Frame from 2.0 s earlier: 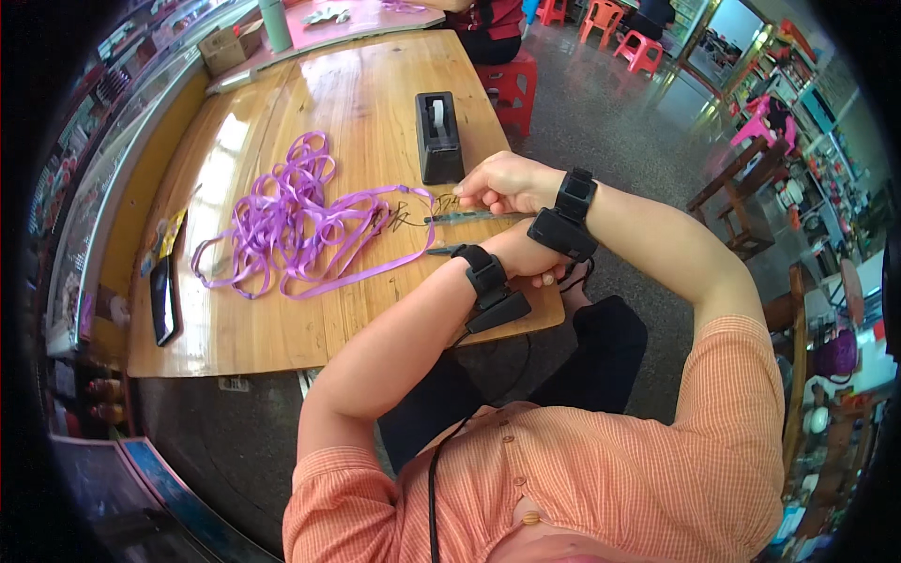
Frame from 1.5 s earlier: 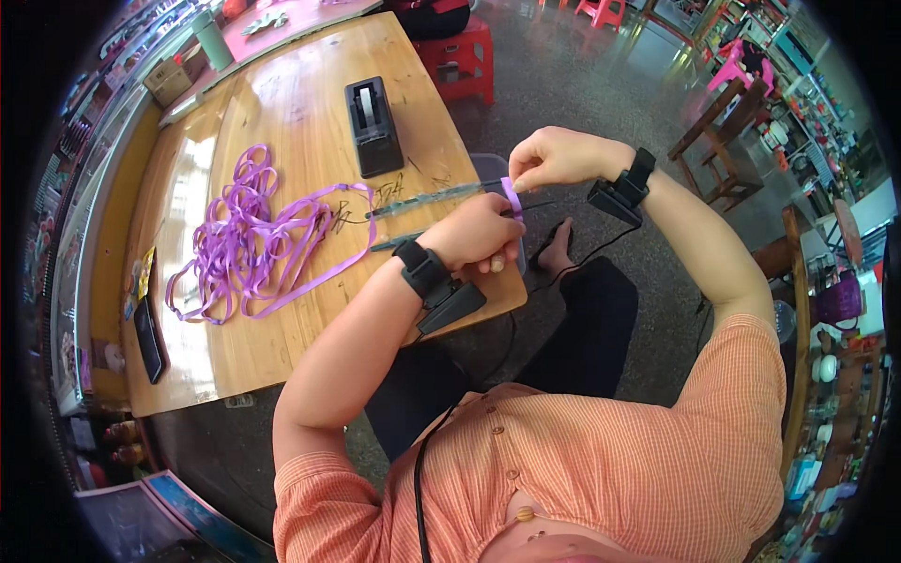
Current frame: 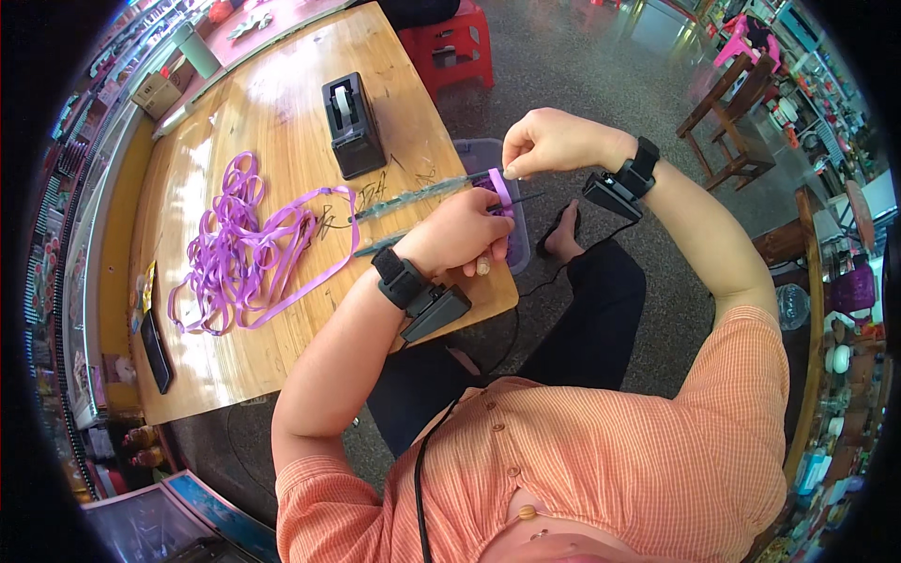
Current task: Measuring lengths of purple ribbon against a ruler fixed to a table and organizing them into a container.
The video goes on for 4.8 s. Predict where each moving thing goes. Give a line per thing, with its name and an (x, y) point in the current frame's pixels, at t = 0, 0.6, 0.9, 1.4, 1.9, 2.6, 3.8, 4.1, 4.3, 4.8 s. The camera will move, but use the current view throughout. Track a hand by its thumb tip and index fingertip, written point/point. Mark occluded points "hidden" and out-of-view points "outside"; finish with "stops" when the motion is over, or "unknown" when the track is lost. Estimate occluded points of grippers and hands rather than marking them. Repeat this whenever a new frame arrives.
left hand: (508, 224)/(508, 230) (508, 222)/(509, 227) (510, 225)/(505, 216) (507, 225)/(504, 220) (503, 223)/(505, 222) (506, 225)/(499, 214) (505, 226)/(505, 218) (508, 225)/(504, 217) (493, 211)/(492, 200) (471, 188)/(484, 187)
right hand: (513, 175)/(515, 169) (507, 181)/(500, 178) (504, 183)/(500, 180) (499, 186)/(504, 155) (498, 190)/(496, 186) (526, 177)/(513, 182) (508, 157)/(479, 187) (503, 150)/(482, 190) (506, 145)/(478, 189) (497, 182)/(480, 185)

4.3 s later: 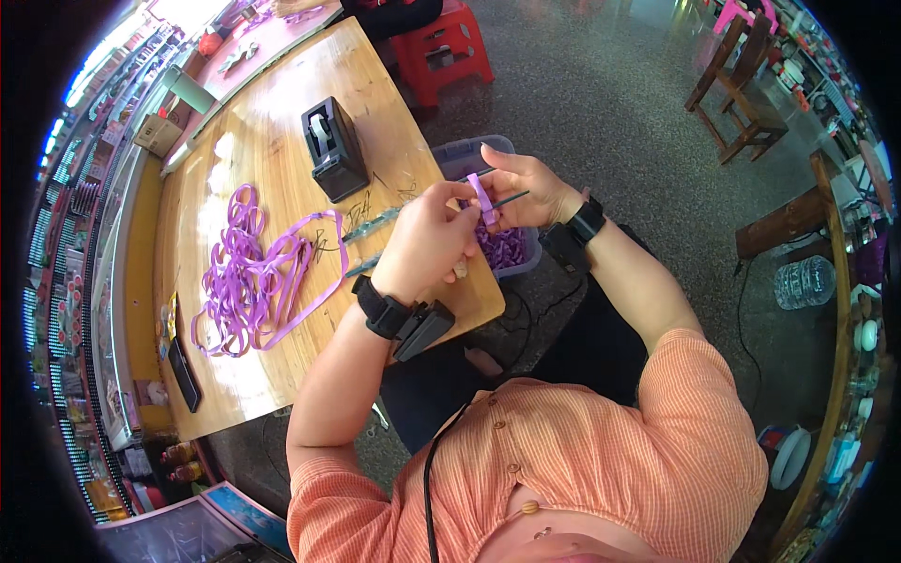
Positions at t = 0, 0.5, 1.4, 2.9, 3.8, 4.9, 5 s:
purple ribbon loop with clasp: hidden hidden (200, 296) (537, 201) (498, 167) (498, 235) (500, 241)
left hand: (475, 217)/(477, 204) (446, 198)/(462, 194) (189, 288)/(201, 262) (394, 268)/(385, 238) (461, 184)/(462, 177) (467, 188)/(474, 164) (469, 188)/(475, 166)
right hand: (486, 146)/(466, 194) (485, 184)/(469, 189) (552, 180)/(546, 166) (536, 169)/(523, 154) (491, 155)/(477, 153) (510, 297)/(508, 303) (514, 308)/(514, 313)

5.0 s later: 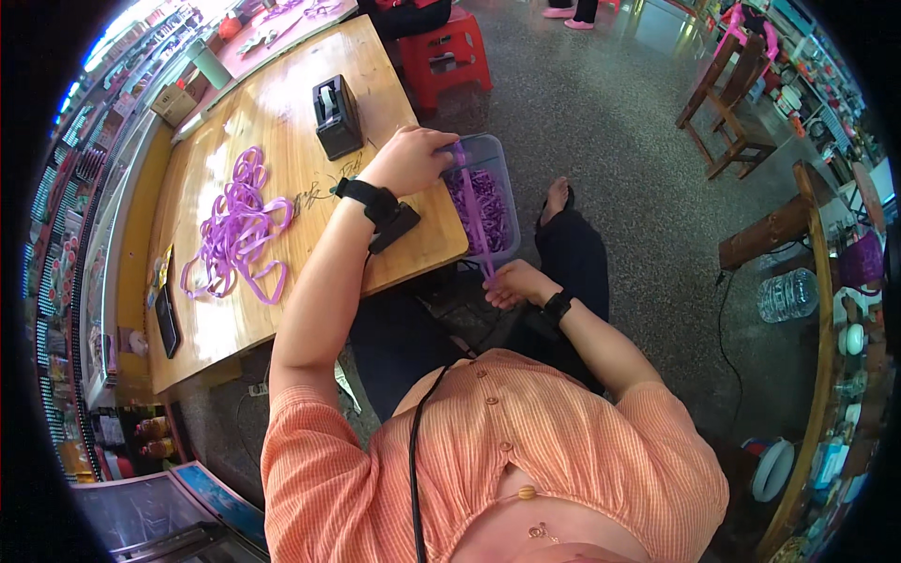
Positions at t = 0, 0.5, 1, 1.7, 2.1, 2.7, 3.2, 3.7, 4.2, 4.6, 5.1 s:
purple ribbon loop with clasp: (474, 211) (483, 223) (478, 227) (477, 225) (477, 230) (476, 226) (472, 215) (523, 200) (528, 299) (497, 340) (498, 294)
left hand: (447, 155)/(454, 138) (489, 267)/(492, 255) (499, 320)/(496, 317) (498, 297)/(495, 292) (484, 268)/(487, 270) (495, 285)/(493, 284) (491, 291)/(490, 290) (491, 289)/(486, 260) (500, 291)/(512, 304) (488, 295)/(495, 314) (476, 283)/(494, 296)
right hand: (487, 282)/(487, 289) (502, 308)/(497, 316) (499, 302)/(491, 311) (500, 320)/(498, 326) (498, 322)/(499, 329) (505, 304)/(502, 307) (481, 229)/(469, 235) (533, 171)/(525, 178) (562, 285)/(560, 298) (512, 293)/(516, 318) (489, 309)/(476, 294)

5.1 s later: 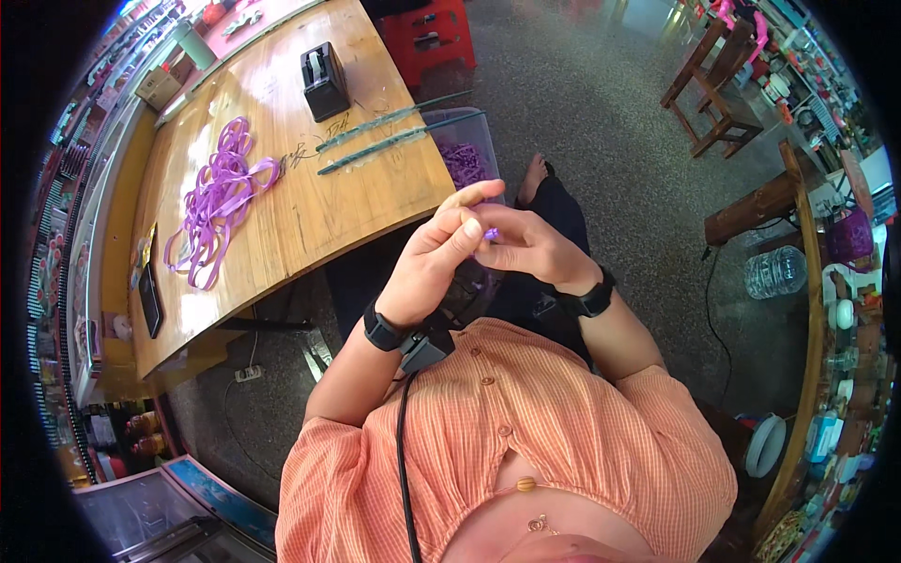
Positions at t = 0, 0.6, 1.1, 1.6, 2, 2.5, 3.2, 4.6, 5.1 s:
purple ribbon loop with clasp: (490, 236) (411, 252) (420, 271) (468, 303) (471, 287) (474, 287) (500, 287) (447, 120) (453, 169)
left hand: (468, 222)/(485, 238) (181, 278)/(183, 286) (185, 281)/(194, 290) (441, 242)/(450, 242) (457, 247)/(452, 241) (463, 250)/(455, 249) (519, 261)/(517, 242) (434, 115)/(442, 96) (436, 116)/(440, 95)
right hand: (480, 251)/(466, 239) (611, 249)/(608, 268) (631, 208)/(623, 232) (496, 240)/(491, 228) (477, 243)/(477, 232) (479, 246)/(481, 235) (493, 251)/(483, 246) (448, 148)/(440, 145) (464, 230)/(466, 240)

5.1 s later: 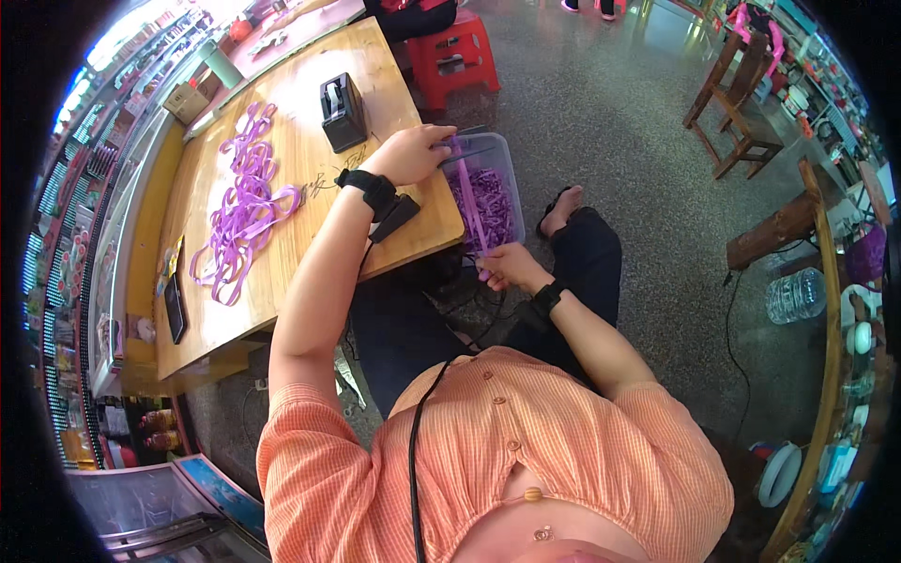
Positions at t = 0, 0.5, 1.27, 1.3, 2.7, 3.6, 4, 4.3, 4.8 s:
purple ribbon loop with clasp: (469, 201) (472, 204) (477, 204) (477, 206) (473, 219) (462, 180) (466, 182) (472, 204) (479, 224)
left hand: (449, 150)/(454, 128) (491, 286)/(491, 276) (492, 287)/(489, 288) (491, 289)/(488, 290) (468, 206)/(464, 200) (471, 217)/(457, 198) (480, 222)/(470, 215) (483, 253)/(478, 251) (502, 273)/(500, 281)
right hand: (480, 260)/(482, 270) (486, 291)/(488, 299) (486, 253)/(483, 260) (484, 259)/(481, 266) (484, 298)/(484, 302) (457, 153)/(450, 155) (451, 159)/(452, 159) (452, 154)/(455, 154) (457, 170)/(455, 182)

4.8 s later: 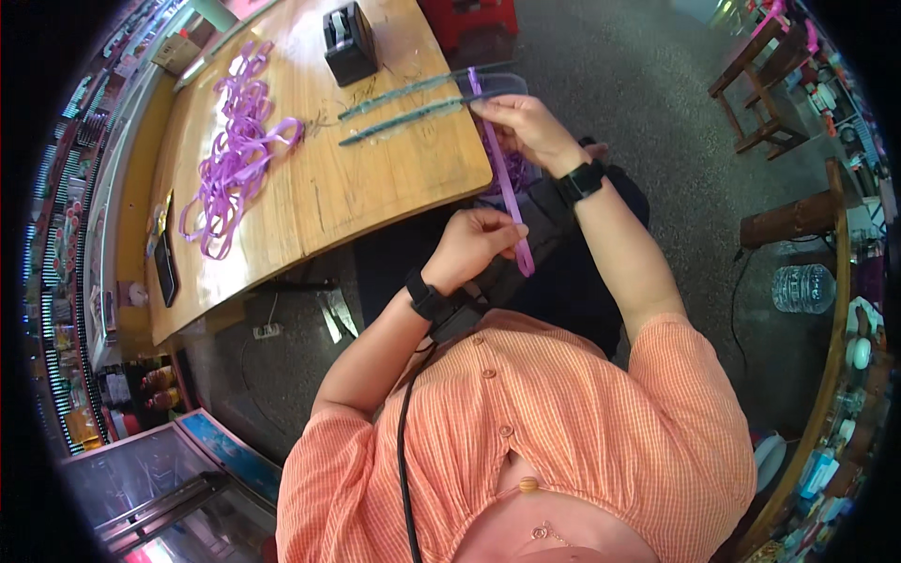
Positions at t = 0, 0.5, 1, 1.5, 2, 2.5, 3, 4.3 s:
purple ribbon loop with clasp: (501, 172) (499, 170) (514, 181) (518, 179) (523, 175) (518, 177) (519, 175) (460, 54)
left hand: (524, 228)/(521, 236) (528, 230)/(525, 236) (551, 300)/(547, 296) (552, 296)/(550, 297) (568, 277)/(575, 286) (562, 297)/(566, 301) (564, 294)/(568, 298) (449, 42)/(448, 38)
right hand: (479, 110)/(475, 123) (476, 111)/(470, 122) (477, 109)/(475, 116) (477, 100)/(473, 112) (518, 190)/(513, 153) (488, 101)/(480, 113) (486, 105)/(489, 120) (452, 18)/(451, 19)

